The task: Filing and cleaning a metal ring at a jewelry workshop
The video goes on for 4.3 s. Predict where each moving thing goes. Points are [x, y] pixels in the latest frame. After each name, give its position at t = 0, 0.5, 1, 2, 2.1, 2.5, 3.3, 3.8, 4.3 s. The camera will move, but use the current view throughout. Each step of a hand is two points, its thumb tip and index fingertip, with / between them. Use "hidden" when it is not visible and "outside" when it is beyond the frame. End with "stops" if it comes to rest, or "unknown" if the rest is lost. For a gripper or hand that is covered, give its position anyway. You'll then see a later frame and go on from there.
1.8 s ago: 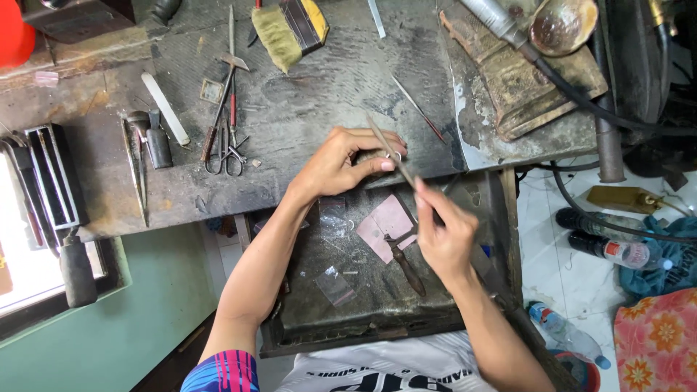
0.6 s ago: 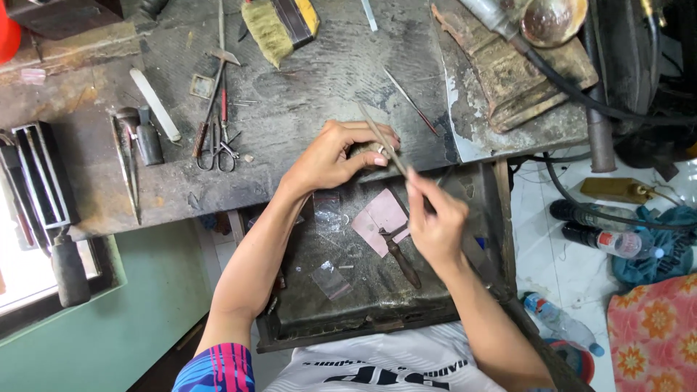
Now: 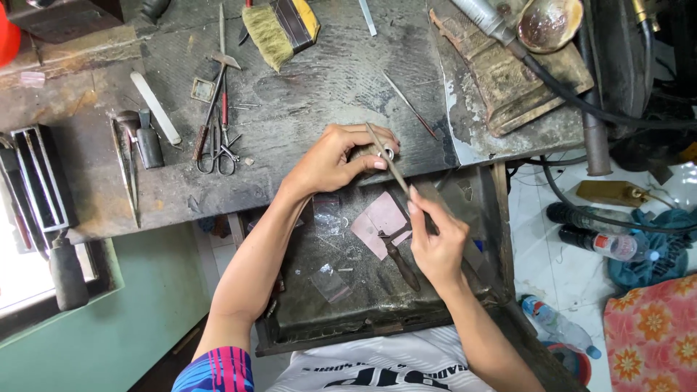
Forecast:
long metal hand file: [401, 181] [386, 142] [397, 171] [400, 174] [403, 180] [397, 159] [393, 154] [398, 164] [398, 164]
right hand: [411, 205]/[407, 196] [409, 173]/[401, 161] [413, 199]/[406, 191] [415, 202]/[407, 193] [415, 206]/[410, 200] [409, 185]/[406, 178] [407, 183]/[401, 178] [412, 190]/[404, 186] [410, 192]/[402, 185]

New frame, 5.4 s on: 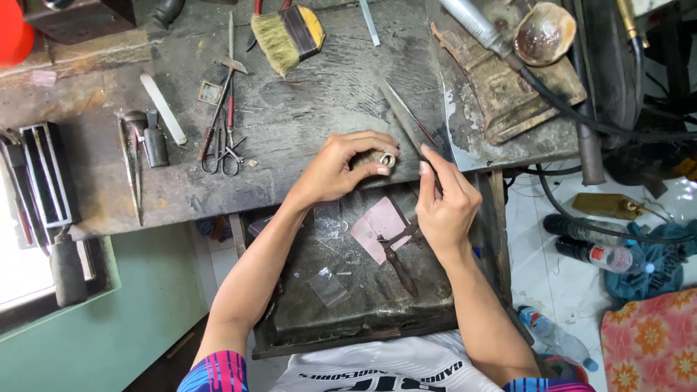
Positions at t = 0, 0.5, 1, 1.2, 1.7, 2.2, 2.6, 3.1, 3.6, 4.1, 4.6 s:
silver ring: [387, 160] [342, 191] [332, 235] [331, 234] [338, 238] [337, 223] [331, 225] [354, 220] [361, 190] [360, 199] [362, 198]
long metal hand file: [416, 142] [402, 146] stops
wide yellow-handled brush: [288, 36] [288, 36] [283, 43] [285, 46] [408, 200] [428, 221] [469, 156] [444, 139] stops
left hand: [391, 171]/[397, 154] [358, 209]/[345, 178] [344, 237]/[330, 226] [335, 236]/[324, 224] [349, 233]/[341, 228] [351, 231]/[341, 210] [342, 234]/[326, 210] [357, 227]/[347, 208] [353, 194]/[350, 178] [358, 207]/[353, 199] [358, 207]/[355, 203]
right hand: [427, 162]/[421, 149] [414, 146]/[412, 144] [276, 46]/[300, 6] [287, 58]/[285, 3] [419, 212]/[450, 181] [441, 231]/[464, 208] [484, 153]/[514, 134] [412, 185]/[406, 185] [362, 195]/[367, 193] [360, 200]/[364, 203] [364, 198]/[369, 201]

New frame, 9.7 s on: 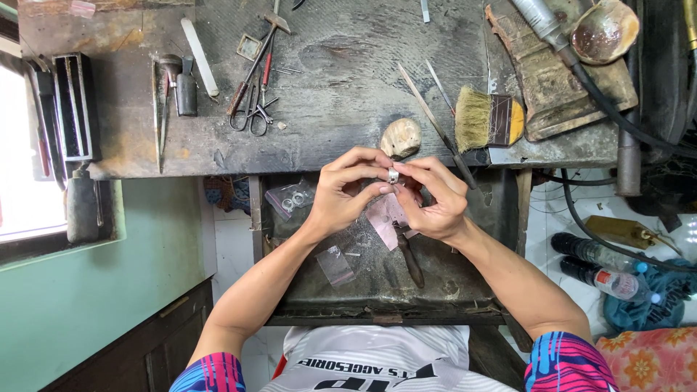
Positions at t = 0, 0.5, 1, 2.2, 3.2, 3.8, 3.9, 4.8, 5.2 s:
left hand: [392, 185]/[391, 178] [391, 185]/[391, 180] [391, 184]/[390, 181] [390, 185]/[389, 191] [387, 185]/[384, 192] [388, 187]/[383, 193] [388, 188]/[381, 195] [393, 183]/[391, 175] [391, 181]/[394, 176]
right hand: [395, 177]/[396, 167] [393, 177]/[394, 166] [395, 178]/[395, 167] [387, 188]/[396, 180] [385, 190]/[395, 183] [384, 189]/[390, 187] [388, 188]/[390, 189] [399, 181]/[399, 178] [403, 177]/[398, 176]

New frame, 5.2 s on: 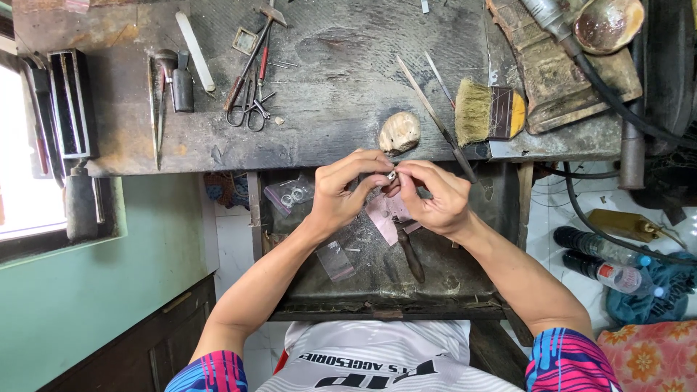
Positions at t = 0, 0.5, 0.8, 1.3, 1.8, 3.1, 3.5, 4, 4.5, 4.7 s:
left hand: [390, 175]/[393, 171] [389, 174]/[392, 171] [386, 173]/[391, 172] [388, 172]/[390, 172] [384, 171]/[386, 159] [391, 178]/[392, 165] stops

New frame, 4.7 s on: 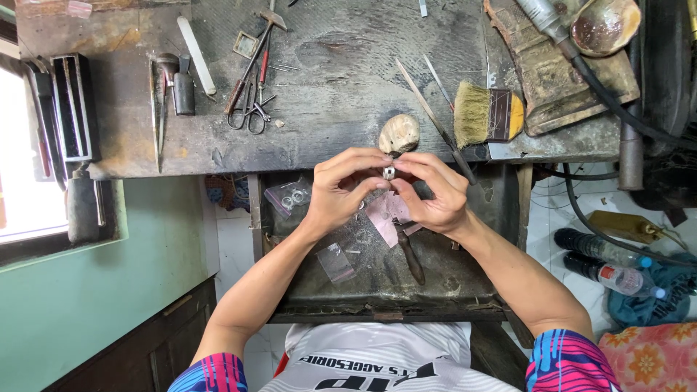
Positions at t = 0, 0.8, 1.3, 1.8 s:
silver ring: [389, 172] [359, 139] stops
small clear zip bag: [334, 262] [334, 262] [347, 271] [347, 270]
left hand: [390, 179]/[390, 164] [342, 164]/[338, 175] [337, 261]/[354, 254] [346, 217]/[348, 207]
right hand: [393, 174]/[395, 165] [419, 167]/[418, 151] [419, 167]/[418, 153] [450, 150]/[448, 138]

